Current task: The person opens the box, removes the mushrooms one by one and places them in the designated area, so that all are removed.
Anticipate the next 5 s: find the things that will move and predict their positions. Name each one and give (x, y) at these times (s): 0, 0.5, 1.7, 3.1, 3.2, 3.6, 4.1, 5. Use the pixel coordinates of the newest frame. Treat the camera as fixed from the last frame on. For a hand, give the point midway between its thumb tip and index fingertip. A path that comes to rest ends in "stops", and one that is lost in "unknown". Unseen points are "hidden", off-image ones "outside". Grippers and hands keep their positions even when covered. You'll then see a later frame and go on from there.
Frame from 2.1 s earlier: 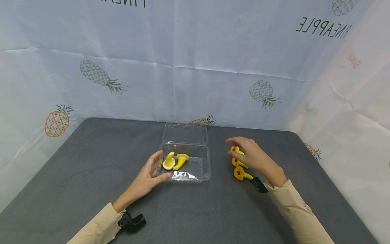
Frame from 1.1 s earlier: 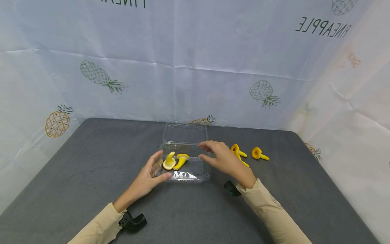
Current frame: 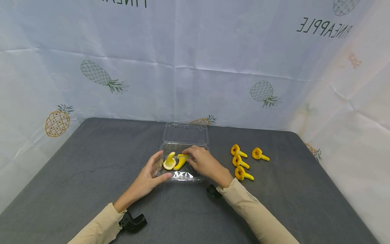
yellow toy mushroom: (182, 161) (185, 163) (188, 163) (188, 162) (189, 161) (197, 158) (213, 158) (243, 159)
right hand: (183, 159) (185, 158) (186, 163) (185, 163) (186, 162) (195, 159) (211, 158) (244, 160)

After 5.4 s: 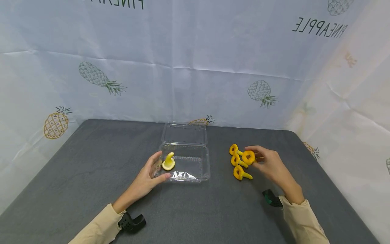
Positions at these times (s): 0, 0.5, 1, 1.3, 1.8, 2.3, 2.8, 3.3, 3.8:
yellow toy mushroom: (249, 158) (254, 161) (257, 164) (258, 165) stops
right hand: (249, 159) (256, 161) (258, 165) (259, 166) (261, 167) (262, 166) (263, 166) (265, 164) (263, 160)

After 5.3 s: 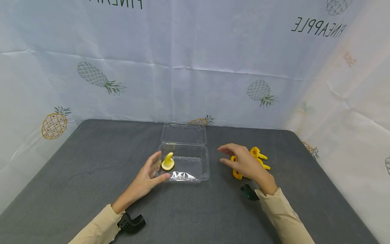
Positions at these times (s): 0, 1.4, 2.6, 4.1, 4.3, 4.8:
yellow toy mushroom: (168, 162) (168, 162) (168, 162) (176, 168) (177, 168) (180, 166)
right hand: (220, 157) (185, 162) (168, 162) (175, 169) (176, 170) (179, 167)

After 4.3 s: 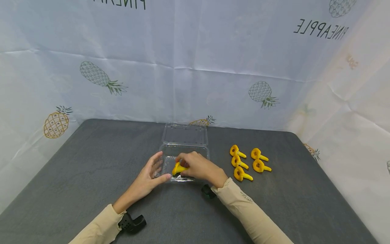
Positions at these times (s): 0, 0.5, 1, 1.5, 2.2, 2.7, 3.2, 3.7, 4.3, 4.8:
yellow toy mushroom: (178, 169) (181, 167) (190, 165) (203, 164) (226, 167) (246, 170) (259, 174) (264, 177) stops
right hand: (177, 170) (180, 168) (190, 166) (203, 166) (226, 169) (247, 172) (260, 177) (266, 180) stops

